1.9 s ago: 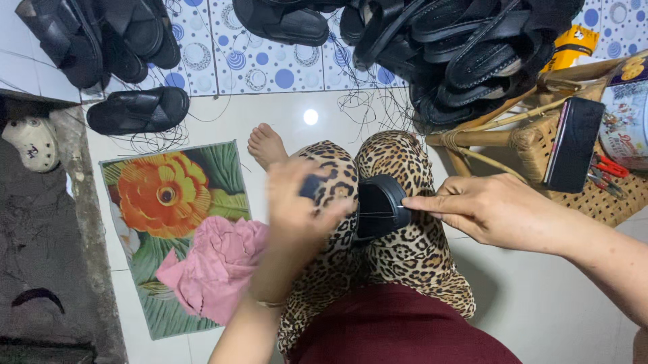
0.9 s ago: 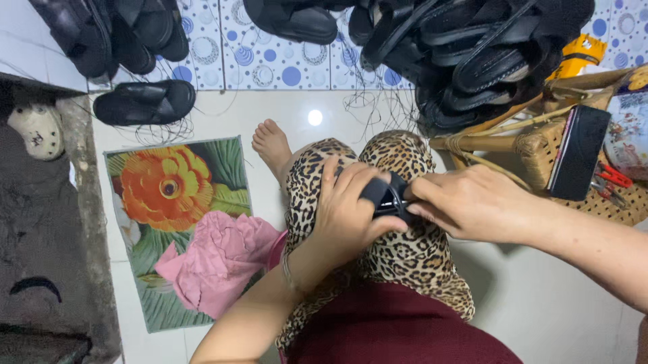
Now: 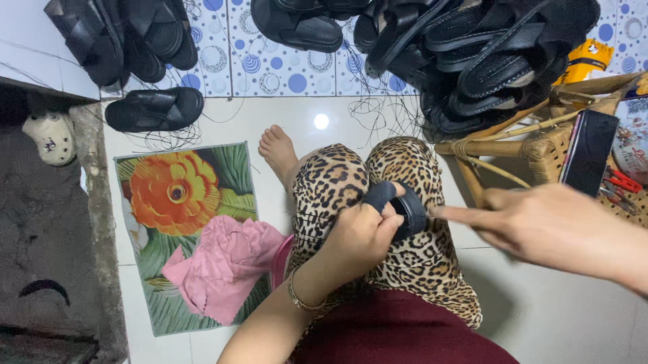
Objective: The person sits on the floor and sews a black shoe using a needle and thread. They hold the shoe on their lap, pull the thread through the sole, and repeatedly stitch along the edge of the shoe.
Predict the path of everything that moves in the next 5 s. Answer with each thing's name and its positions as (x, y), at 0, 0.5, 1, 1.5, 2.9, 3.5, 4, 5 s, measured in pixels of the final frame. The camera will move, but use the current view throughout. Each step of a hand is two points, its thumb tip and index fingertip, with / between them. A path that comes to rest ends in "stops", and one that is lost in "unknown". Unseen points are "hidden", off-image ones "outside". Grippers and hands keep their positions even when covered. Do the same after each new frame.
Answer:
sewing awl: (446, 214) (473, 209) (451, 212) (446, 238) (438, 208) hidden hidden (446, 229)
black thread: (407, 209) (404, 207) (407, 213) (396, 223) (331, 208) (400, 215) (317, 208) hidden
left hand: (395, 216)/(401, 193) (391, 207)/(383, 215) (391, 200)/(390, 187) (389, 215)/(378, 181) (261, 170)/(290, 176) (383, 214)/(380, 214) (253, 201)/(213, 201) (397, 237)/(375, 191)
right hand: (480, 230)/(440, 204) (475, 200)/(485, 222) (445, 200)/(444, 218) (413, 234)/(399, 223) (412, 194)/(411, 213) (413, 220)/(412, 224) (409, 215)/(406, 172) (457, 246)/(439, 220)

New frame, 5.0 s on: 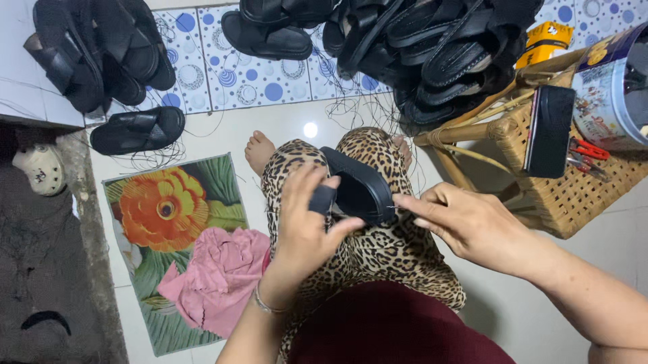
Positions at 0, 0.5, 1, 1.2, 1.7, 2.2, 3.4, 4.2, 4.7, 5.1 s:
sewing awl: (407, 207) (403, 206) (400, 205) (395, 202) (393, 202) (400, 205) (479, 203) (426, 240) (436, 213) (575, 106)
black thread: hidden hidden hidden hidden hidden (372, 210) (371, 211) (365, 237) (372, 221) (443, 185)
left hand: (362, 220)/(336, 178) (378, 224)/(355, 168) (383, 217)/(356, 161) (382, 221)/(355, 161) (382, 222)/(358, 169) (366, 225)/(367, 214) (353, 201)/(352, 182) (347, 242)/(349, 210) (336, 234)/(345, 226) (354, 270)/(333, 280)
right hand: (419, 222)/(400, 199) (426, 219)/(391, 205) (446, 220)/(394, 200) (414, 208)/(394, 200) (393, 205)/(392, 199) (399, 212)/(396, 199) (465, 204)/(462, 215) (396, 243)/(381, 242) (418, 196)/(417, 202) (553, 98)/(554, 88)

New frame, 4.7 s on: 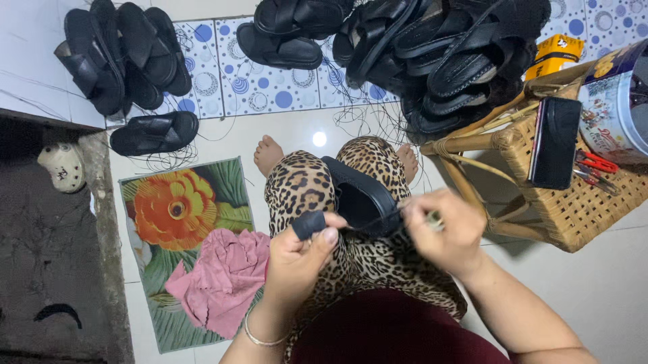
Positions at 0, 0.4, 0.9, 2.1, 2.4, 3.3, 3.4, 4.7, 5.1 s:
sewing awl: (433, 218) (577, 119) (434, 232) (439, 191) (403, 217) (403, 214) (401, 213) (396, 213) (394, 217)
black thread: (370, 223) (442, 192) (335, 229) (322, 225) (297, 231) hidden hidden (370, 216) (374, 221)
left hand: (334, 234)/(343, 228) (352, 272)/(331, 281) (240, 203)/(258, 217) (259, 225)/(278, 225) (213, 222)/(204, 225) (391, 231)/(366, 181) (391, 232)/(365, 183) (361, 231)/(363, 226) (367, 233)/(371, 214)
right hand: (416, 201)/(415, 207) (555, 109)/(557, 100) (408, 231)/(402, 231) (426, 212)/(420, 161) (431, 230)/(400, 210) (447, 225)/(397, 209) (428, 224)/(397, 211) (402, 225)/(398, 212) (408, 230)/(398, 213)

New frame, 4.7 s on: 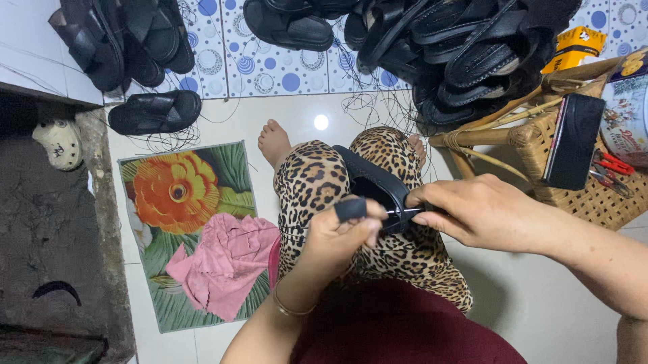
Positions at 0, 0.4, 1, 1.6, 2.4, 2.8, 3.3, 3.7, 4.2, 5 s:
black sandal: (377, 188) (377, 188) (377, 188) (377, 188) (391, 192) (368, 183) (383, 200) stops
sewing awl: (413, 209) (411, 214) (473, 201) (473, 199) (466, 187) (482, 201) (448, 261) (454, 264) (444, 264) (465, 243)
black thread: (389, 212) (391, 216) (404, 206) (392, 210) (435, 192) (441, 217) (410, 257) (407, 257) (399, 253) (409, 253)
left hand: (378, 227)/(381, 222) (383, 229)/(388, 209) (374, 207)/(374, 185) (374, 205)/(372, 179) (421, 227)/(385, 173) (415, 226)/(415, 188) (403, 253)/(390, 242) (389, 243)/(385, 249) (391, 257)/(375, 271) (382, 268)/(374, 287)
right hand: (420, 222)/(416, 208) (426, 227)/(415, 209) (506, 223)/(466, 194) (448, 210)/(452, 222) (453, 181)/(449, 194) (454, 203)/(466, 217) (416, 265)/(433, 273) (422, 265)/(427, 274) (415, 264)/(402, 255) (451, 224)/(441, 230)

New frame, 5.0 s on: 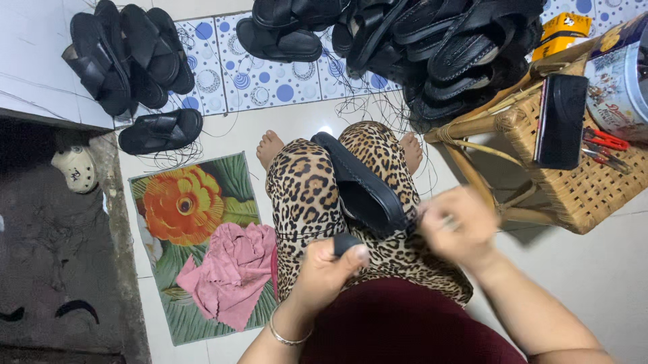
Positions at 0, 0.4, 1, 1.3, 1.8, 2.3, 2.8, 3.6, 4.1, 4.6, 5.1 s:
sewing awl: (449, 221) (509, 176) (437, 218) (426, 196) (429, 196) (408, 217) (427, 213) (397, 211) stops
black thread: (393, 235) (406, 209) (328, 224) (324, 222) (352, 228) (312, 233) hidden hidden (349, 226) (306, 235) (375, 226)
left hand: (364, 249)/(359, 270) (338, 240)/(354, 243) (230, 199)/(243, 221) (251, 195)/(264, 217) (316, 236)/(325, 236) (257, 211)/(249, 199) (394, 237)/(364, 183) (392, 231)/(367, 177) (337, 231)/(330, 225) (377, 240)/(358, 245) (382, 253)/(372, 255)
right hand: (433, 204)/(424, 211) (489, 164)/(492, 148) (417, 215)/(408, 235) (409, 185)/(413, 212) (417, 215)/(408, 177) (429, 229)/(401, 217) (454, 226)/(400, 215) (418, 214)/(404, 216) (401, 220)/(404, 213) (402, 224)/(403, 210) (401, 226)/(402, 211)

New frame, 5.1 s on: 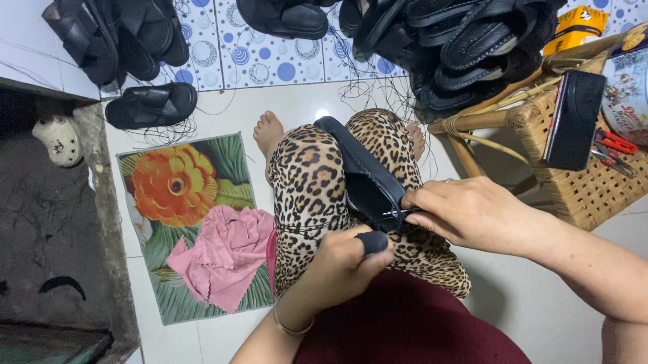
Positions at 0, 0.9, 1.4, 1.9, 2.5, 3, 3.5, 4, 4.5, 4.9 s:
sewing awl: (407, 210) (432, 209) (481, 205) (457, 221) (512, 160) (439, 203) (436, 182) (443, 226) (411, 165) (434, 234)
black thread: (385, 222) (399, 213) (422, 209) (396, 220) (390, 204) (375, 206) (324, 213) (395, 235) (308, 226) (375, 230)
left hand: (391, 251)/(380, 253) (387, 215)/(388, 194) (374, 203)/(374, 172) (367, 190)/(371, 174) (351, 220)/(351, 217) (309, 200)/(337, 200) (246, 176)/(274, 180) (385, 232)/(382, 220) (215, 218)/(214, 237) (403, 243)/(388, 245)
right hand: (412, 223)/(413, 208) (476, 219)/(419, 207) (465, 217)/(447, 198) (436, 223)/(445, 242) (498, 143)/(494, 151) (419, 206)/(412, 176) (422, 175)/(413, 201) (417, 221)/(414, 239) (387, 163)/(384, 163) (391, 233)/(380, 235)

